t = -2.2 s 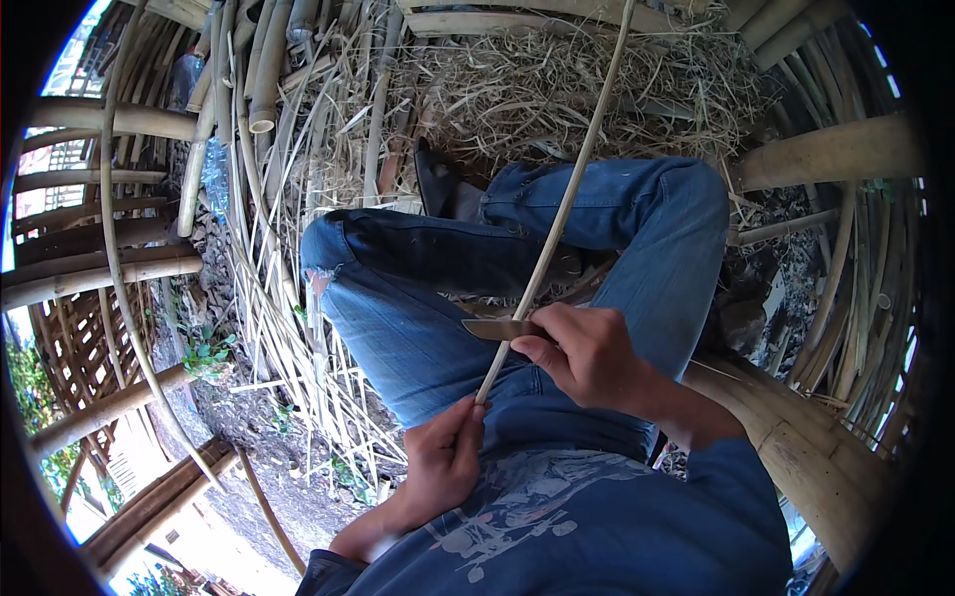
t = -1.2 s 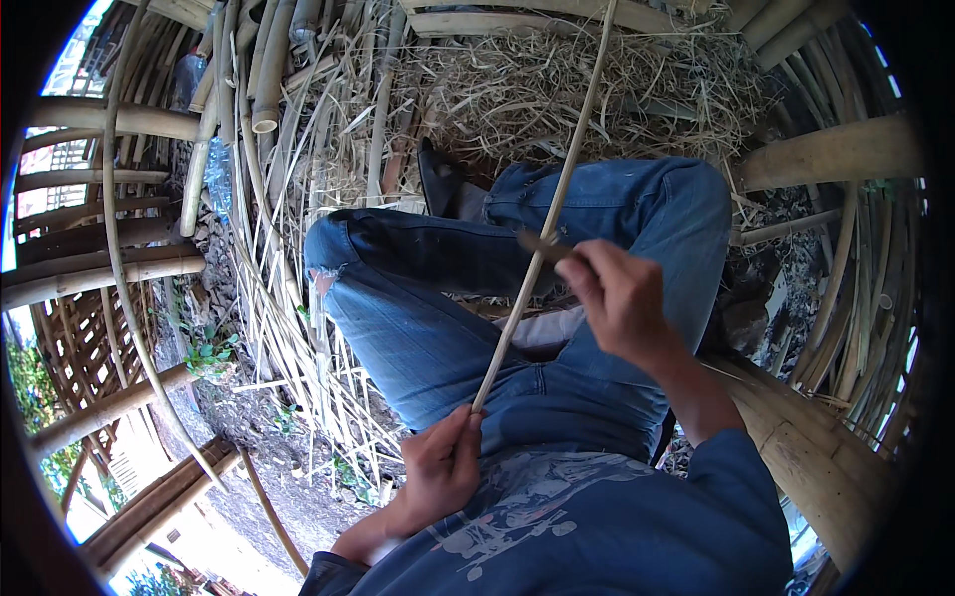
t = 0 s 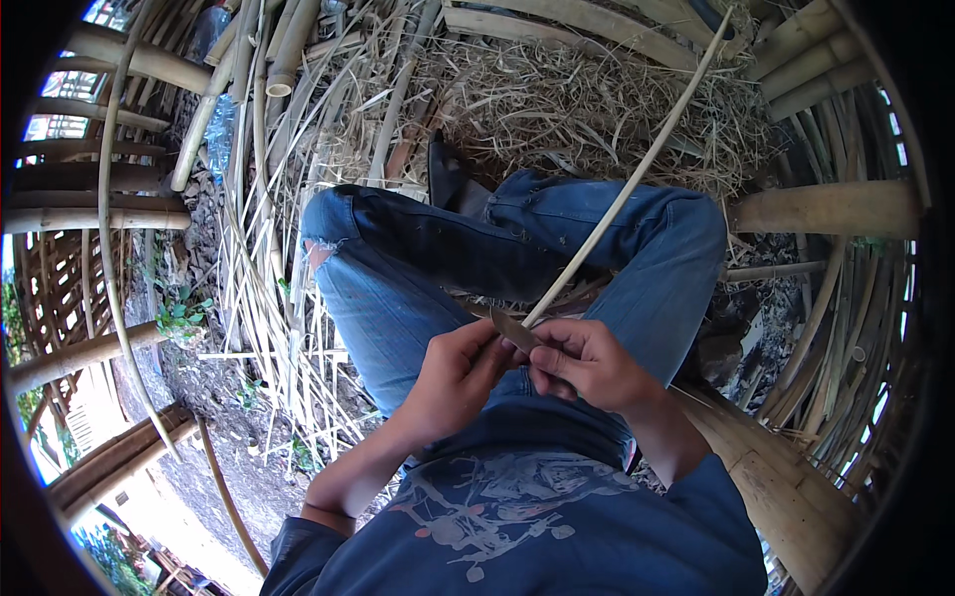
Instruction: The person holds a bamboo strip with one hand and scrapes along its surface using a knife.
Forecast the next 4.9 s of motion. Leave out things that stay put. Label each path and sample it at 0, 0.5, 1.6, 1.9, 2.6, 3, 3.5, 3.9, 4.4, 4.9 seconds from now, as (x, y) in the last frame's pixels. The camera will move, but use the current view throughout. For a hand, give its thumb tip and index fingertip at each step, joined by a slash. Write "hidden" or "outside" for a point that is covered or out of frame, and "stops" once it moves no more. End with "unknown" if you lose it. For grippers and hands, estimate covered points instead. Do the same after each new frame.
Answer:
long thin bamboo strip: (607, 221) (614, 233) (618, 240) (610, 236) (610, 249) (598, 245) (599, 250) (608, 240) (603, 235) (583, 263)
knife with green handle: (527, 341) (528, 341) (517, 364) (536, 345) (523, 358) (533, 346) (578, 299) (529, 345) (567, 305) (617, 248)
left hand: (504, 339)/(522, 336) (495, 366)/(506, 358) (495, 380)/(505, 371) (491, 376)/(497, 367) (488, 384)/(494, 377) (480, 385)/(486, 378) (477, 396)/(481, 386) (480, 385)/(486, 373) (476, 386)/(481, 375) (457, 407)/(462, 397)
right hand: (532, 353)/(519, 354) (536, 342)/(535, 364) (520, 367)/(521, 386) (538, 348)/(536, 367) (530, 359)/(530, 379) (538, 347)/(536, 362) (583, 306)/(581, 327) (535, 345)/(534, 362) (572, 306)/(568, 322) (622, 251)/(621, 271)

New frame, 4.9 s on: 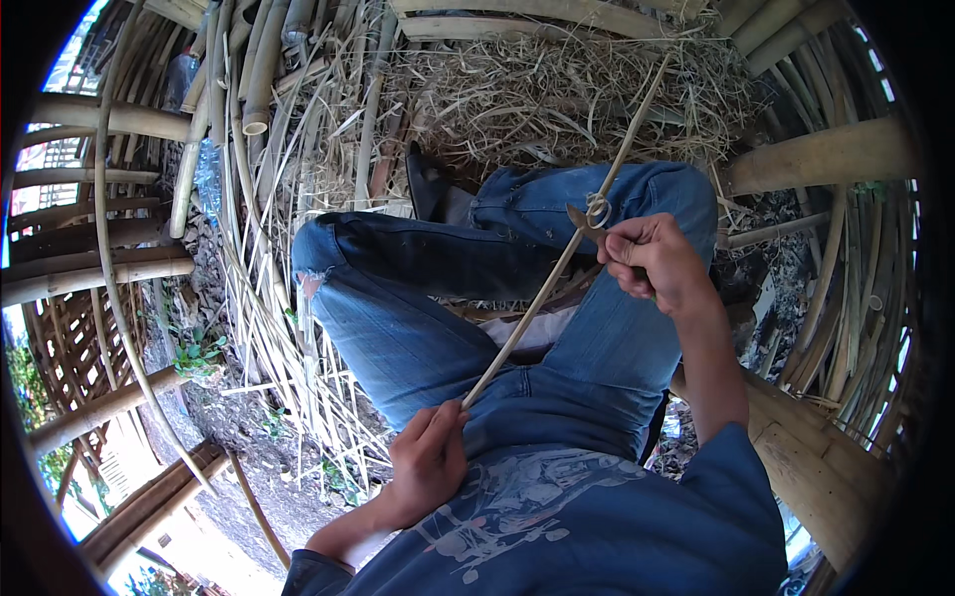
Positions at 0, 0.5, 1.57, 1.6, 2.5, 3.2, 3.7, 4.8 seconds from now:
long thin bamboo strip: (566, 256) (562, 260) (570, 240) (568, 240) (537, 218) (568, 230) (572, 273) (549, 222)
knife with green handle: (598, 235) (613, 210) (537, 311) (540, 306) (546, 297) (532, 318) (665, 221) (511, 342)
left hand: (458, 415)/(461, 406) (446, 432)/(447, 424) (451, 413)/(455, 405) (451, 413)/(455, 405) (447, 388)/(451, 383) (464, 395)/(471, 385) (448, 433)/(454, 425) (481, 364)/(487, 360)
right hand: (604, 238)/(605, 259) (620, 211)/(622, 232) (541, 318)/(544, 335) (543, 314)/(545, 331) (557, 302)/(553, 319) (533, 321)/(533, 341) (655, 186)/(650, 203) (495, 354)/(521, 344)

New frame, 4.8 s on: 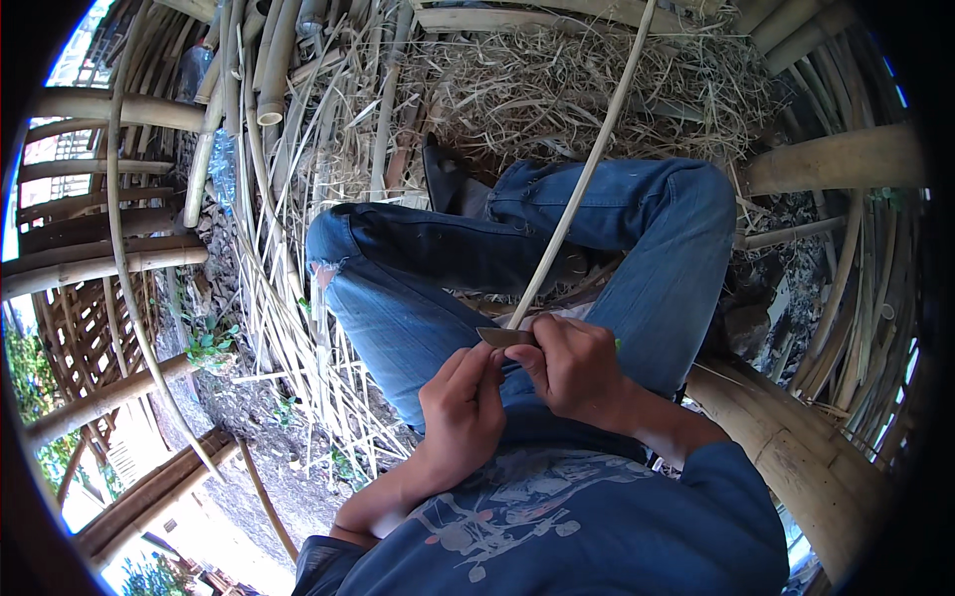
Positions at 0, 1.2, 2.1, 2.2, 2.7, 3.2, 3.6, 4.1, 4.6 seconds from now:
long thin bamboo strip: (567, 218) (592, 260) (507, 202) (518, 196) (546, 201) (559, 203) (590, 239) (550, 220) (570, 243)
knife with green handle: (525, 338) (660, 174) (599, 233) (530, 306) (522, 327) (543, 313) (638, 196) (576, 257) (629, 181)
left hand: (494, 359)/(501, 355) (471, 423)/(478, 416) (460, 380)/(464, 371) (475, 363)/(478, 352) (488, 360)/(491, 345) (495, 365)/(498, 352) (501, 403)/(507, 393) (471, 395)/(475, 388) (460, 418)/(464, 409)
right hand: (509, 350)/(536, 341) (656, 174)/(660, 197) (600, 230)/(606, 245) (532, 307)/(550, 309) (509, 338)/(540, 329) (523, 328)/(569, 319) (637, 194)/(650, 214) (588, 255)/(602, 267) (627, 183)/(640, 202)

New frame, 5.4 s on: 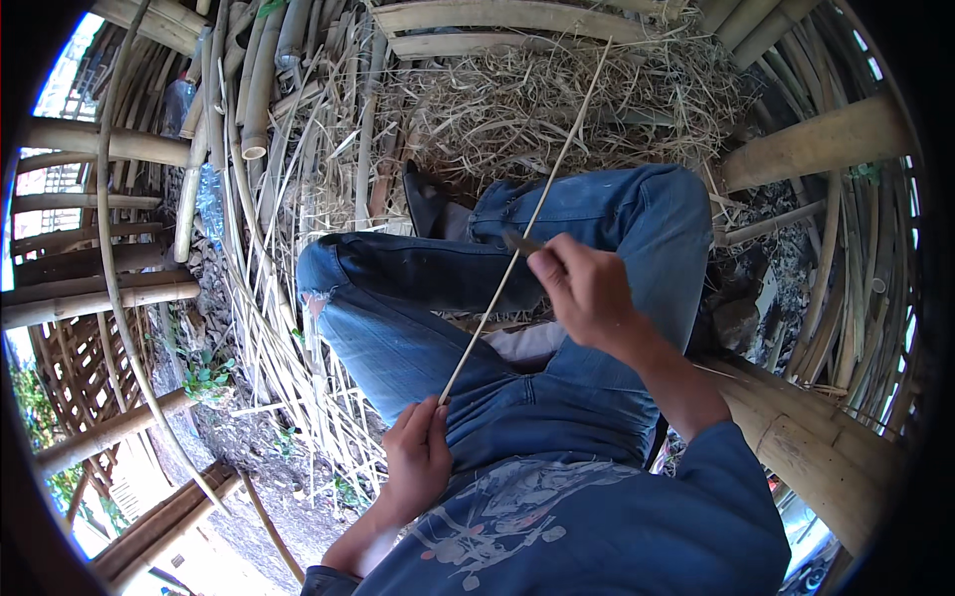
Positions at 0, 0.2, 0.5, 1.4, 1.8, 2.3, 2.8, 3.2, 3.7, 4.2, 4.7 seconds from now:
long thin bamboo strip: (522, 241) (517, 245) (531, 256) (514, 225) (545, 221) (555, 226) (541, 226) (541, 222) (553, 237) (558, 250) (557, 260)
knife with green handle: (537, 252) (553, 217) (612, 164) (491, 348) (494, 360) (528, 291) (516, 318) (525, 307) (571, 222) (591, 197) (609, 177)
left hand: (439, 412)/(443, 404) (437, 422)/(440, 415) (435, 420)/(440, 417) (466, 353)/(483, 368) (483, 359)/(501, 369) (484, 367)/(497, 395) (480, 362)/(489, 393) (480, 364)/(489, 396) (479, 383)/(489, 416) (471, 407)/(479, 440) (458, 428)/(466, 461)
right hand: (540, 249)/(558, 261) (552, 220)/(570, 238) (607, 161)/(618, 186) (486, 358)/(508, 345) (484, 369)/(518, 355) (532, 290)/(555, 300) (504, 330)/(538, 329) (513, 318)/(545, 318) (565, 233)/(586, 249) (587, 206)/(604, 223) (601, 180)/(616, 194)

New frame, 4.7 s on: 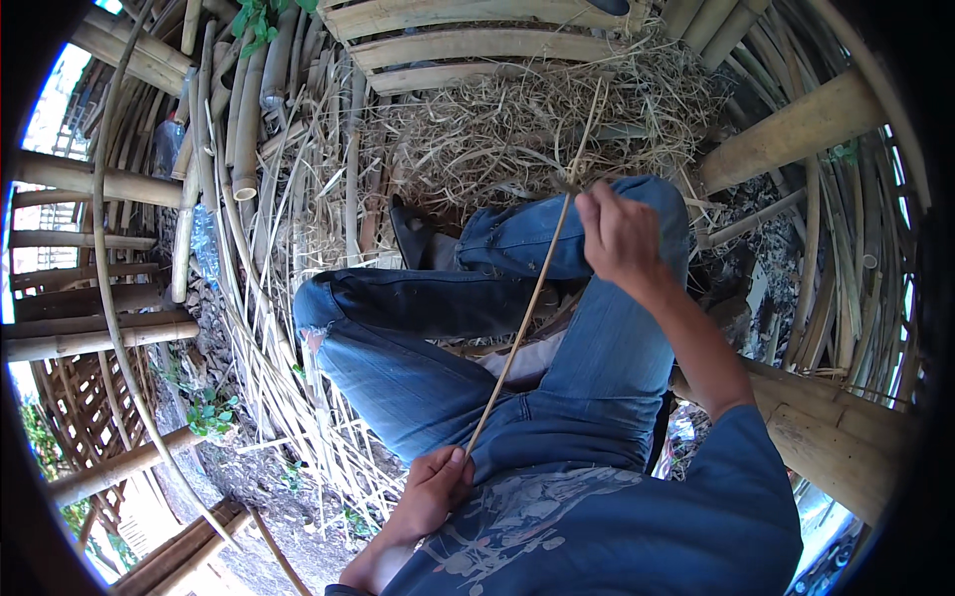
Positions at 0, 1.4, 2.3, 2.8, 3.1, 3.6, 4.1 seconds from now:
long thin bamboo strip: (542, 280) (571, 248) (581, 246) (580, 243) (579, 239) (573, 253) hidden
knife with green handle: (585, 195) (586, 235) (496, 403) (509, 388) (529, 363) (589, 277) (590, 264)
left hand: (459, 448)/(468, 479) (488, 356)/(534, 384) (482, 398)/(496, 402) (486, 401)/(499, 411) (482, 400)/(495, 418) (468, 424)/(483, 440) unknown
right hand: (577, 199)/(594, 211) (541, 228)/(543, 255) (499, 409)/(494, 419) (514, 393)/(508, 403) (532, 366)/(522, 370) (588, 274)/(585, 293) (592, 258)/(593, 275)

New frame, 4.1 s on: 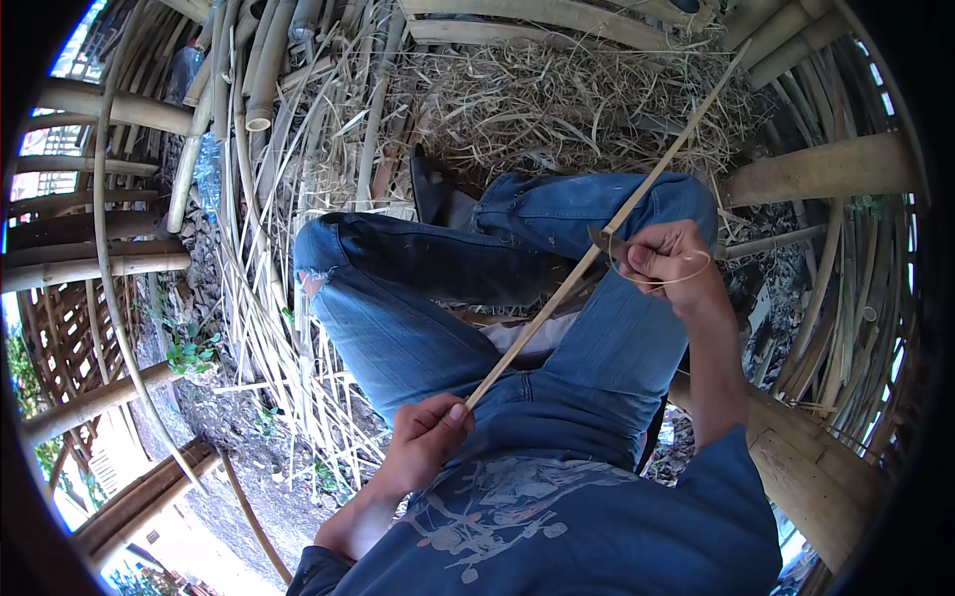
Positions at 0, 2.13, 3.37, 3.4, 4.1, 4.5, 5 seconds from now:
long thin bamboo strip: hidden (500, 206) (543, 206) (545, 206) (499, 224) (491, 214) (520, 209)
knife with green handle: (619, 250) (581, 261) (540, 260) (545, 254) (629, 199) (469, 373) (497, 329)
right hand: (623, 245)/(620, 263) (580, 265)/(580, 256) (538, 269)/(560, 280) (541, 265)/(564, 275) (625, 204)/(625, 224) (463, 390)/(494, 373) (482, 345)/(518, 335)

